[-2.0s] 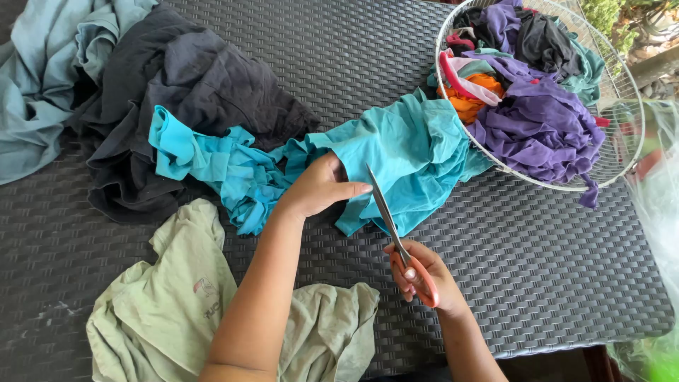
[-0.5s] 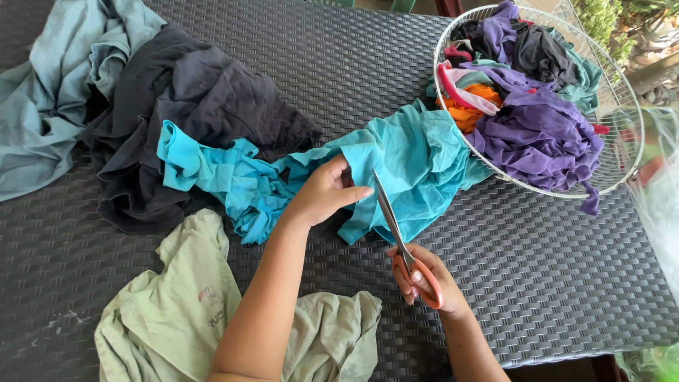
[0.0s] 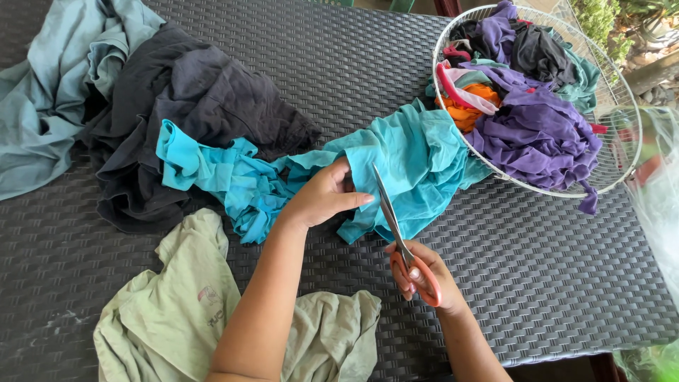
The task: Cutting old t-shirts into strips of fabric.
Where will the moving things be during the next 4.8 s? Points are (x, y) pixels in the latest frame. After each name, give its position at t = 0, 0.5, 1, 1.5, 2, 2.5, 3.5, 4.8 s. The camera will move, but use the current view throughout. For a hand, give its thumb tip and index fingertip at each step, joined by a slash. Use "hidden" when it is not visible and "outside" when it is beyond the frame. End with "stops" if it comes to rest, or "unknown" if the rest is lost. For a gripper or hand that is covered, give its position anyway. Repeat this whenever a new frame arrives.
orange-handled scissors: (403, 250) (402, 242) (399, 247) (396, 252) (395, 251) (396, 251) (396, 264) (468, 146)
turquoise t-shirt: (403, 168) (402, 165) (400, 166) (396, 167) (398, 167) (397, 167) (395, 167) (420, 151)
left hand: (370, 201)/(375, 164) (371, 207)/(378, 160) (371, 209)/(377, 165) (360, 181)/(363, 163) (362, 197)/(367, 163) (360, 199)/(366, 158) (338, 154)/(345, 163) (368, 166)/(379, 164)
right hand: (411, 270)/(388, 251) (419, 267)/(385, 245) (410, 265)/(383, 252) (403, 271)/(380, 256) (407, 268)/(379, 252) (405, 269)/(381, 255) (394, 283)/(384, 259) (463, 162)/(476, 148)

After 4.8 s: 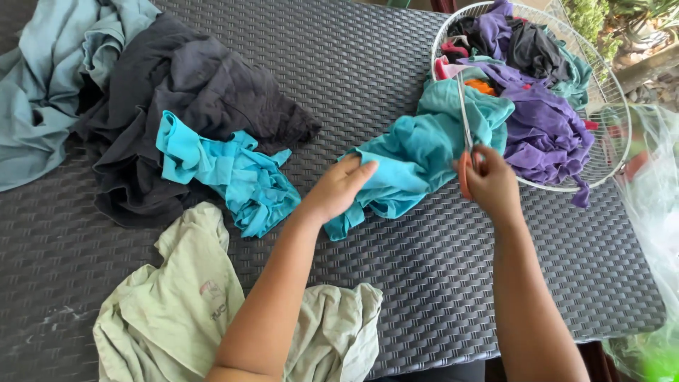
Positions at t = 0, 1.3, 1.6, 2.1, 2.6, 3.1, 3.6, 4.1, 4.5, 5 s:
orange-handled scissors: (469, 146) (398, 238) (393, 234) (394, 234) (399, 237) (402, 238) (402, 240) (397, 251) (396, 249) (397, 255)
left hand: (372, 165)/(383, 163) (352, 144)/(373, 138) (354, 150)/(365, 149) (374, 180)/(373, 144) (380, 187)/(380, 147) (385, 193)/(385, 144) (385, 184)/(385, 151) (371, 188)/(374, 165) (372, 202)/(374, 158) (365, 200)/(370, 153)
right hand: (463, 162)/(476, 149) (403, 257)/(383, 231) (398, 253)/(379, 228) (402, 251)/(379, 230) (406, 258)/(386, 235) (410, 256)/(388, 234) (408, 261)/(389, 240) (402, 267)/(383, 250) stops

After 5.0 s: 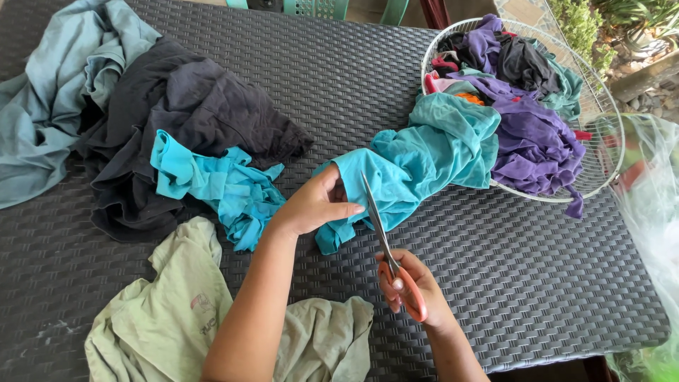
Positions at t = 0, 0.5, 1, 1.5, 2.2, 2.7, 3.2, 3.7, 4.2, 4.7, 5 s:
left hand: (359, 209)/(364, 163) (370, 226)/(369, 165) (371, 211)/(374, 164) (368, 205)/(372, 168) (365, 221)/(370, 166) (369, 204)/(371, 165) (363, 202)/(366, 164) (368, 212)/(370, 165) (369, 213)/(370, 163) (362, 191)/(364, 166) (360, 198)/(363, 167)

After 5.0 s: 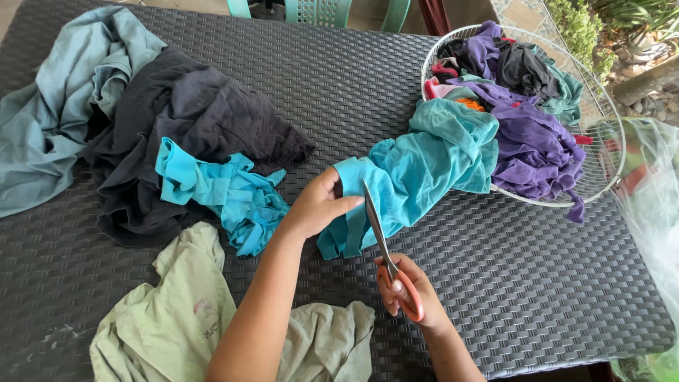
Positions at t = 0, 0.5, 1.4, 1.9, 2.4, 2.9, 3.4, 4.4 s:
orange-handled scissors: (389, 265) (392, 268) (390, 259) (391, 255) (393, 259) (413, 237) (376, 215) (411, 180)
left hand: (359, 200)/(362, 169) (367, 211)/(366, 166) (371, 194)/(371, 172) (367, 198)/(366, 160) (369, 205)/(368, 162) (388, 235)/(370, 253) (364, 181)/(381, 174) (294, 159)/(295, 134)
right hand: (395, 283)/(377, 264) (395, 282)/(378, 264) (393, 275)/(376, 257) (396, 270)/(378, 254) (394, 273)/(378, 256) (411, 259)/(400, 238) (361, 244)/(359, 213) (386, 198)/(404, 171)

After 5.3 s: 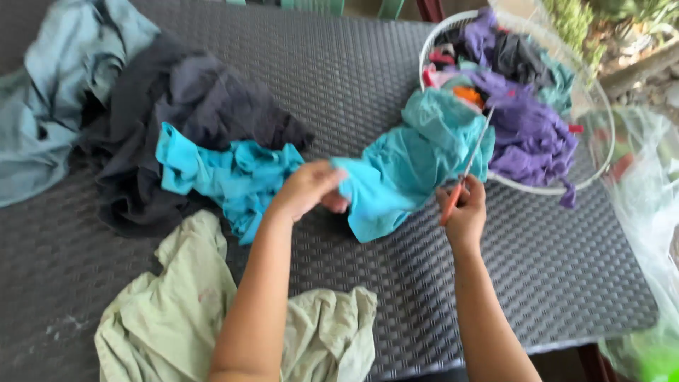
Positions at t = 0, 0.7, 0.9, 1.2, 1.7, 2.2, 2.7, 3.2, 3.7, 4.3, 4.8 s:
orange-handled scissors: (464, 176) (445, 168) (447, 177) (465, 177) (449, 186) (453, 186) (434, 173) (465, 140) (464, 181) (413, 160) (411, 126)
turquoise t-shirt: (416, 161) (395, 157) (393, 166) (396, 165) (394, 164) (393, 159) (394, 159) (392, 162) (386, 172) (377, 172) (377, 161)
left hand: (353, 191)/(343, 205) (342, 159)/(336, 141) (368, 209)/(368, 195) (379, 193)/(381, 192) (401, 214)/(376, 203) (380, 182)/(381, 184) (386, 211)/(374, 203) (396, 212)/(399, 199) (358, 190)/(366, 183) (347, 173)/(356, 180) (381, 174)/(410, 169)
right hand: (441, 194)/(464, 179) (420, 185)/(438, 166) (423, 196)/(437, 175) (435, 192)/(452, 173) (425, 198)/(441, 184) (432, 200)/(449, 182) (420, 186)/(433, 170) (423, 158)/(448, 137) (436, 200)/(452, 179) (417, 176)/(420, 160) (409, 151)/(416, 126)

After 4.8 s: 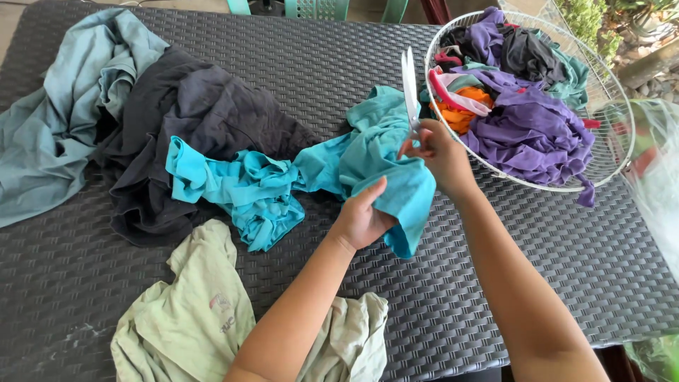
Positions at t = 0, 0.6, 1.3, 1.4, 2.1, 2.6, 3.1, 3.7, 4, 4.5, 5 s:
orange-handled scissors: (414, 127) (441, 198) (412, 245) (412, 246) (416, 232) stops
turquoise t-shirt: (380, 164) (378, 149) stops
left hand: (384, 177)/(413, 172) (378, 156)/(398, 148) (349, 152)/(365, 148) (344, 152)/(360, 141) (366, 159)/(374, 146) (380, 163)/(384, 159) (383, 167)/(389, 163) (386, 166)/(391, 151) stops
right hand: (413, 154)/(418, 128) (441, 204)/(429, 190) (425, 274)/(397, 242) (425, 272)/(396, 242) (429, 258)/(399, 230) (428, 254)/(401, 227) (426, 249)/(398, 223) (425, 250)/(400, 225) (424, 250)/(399, 227) stops

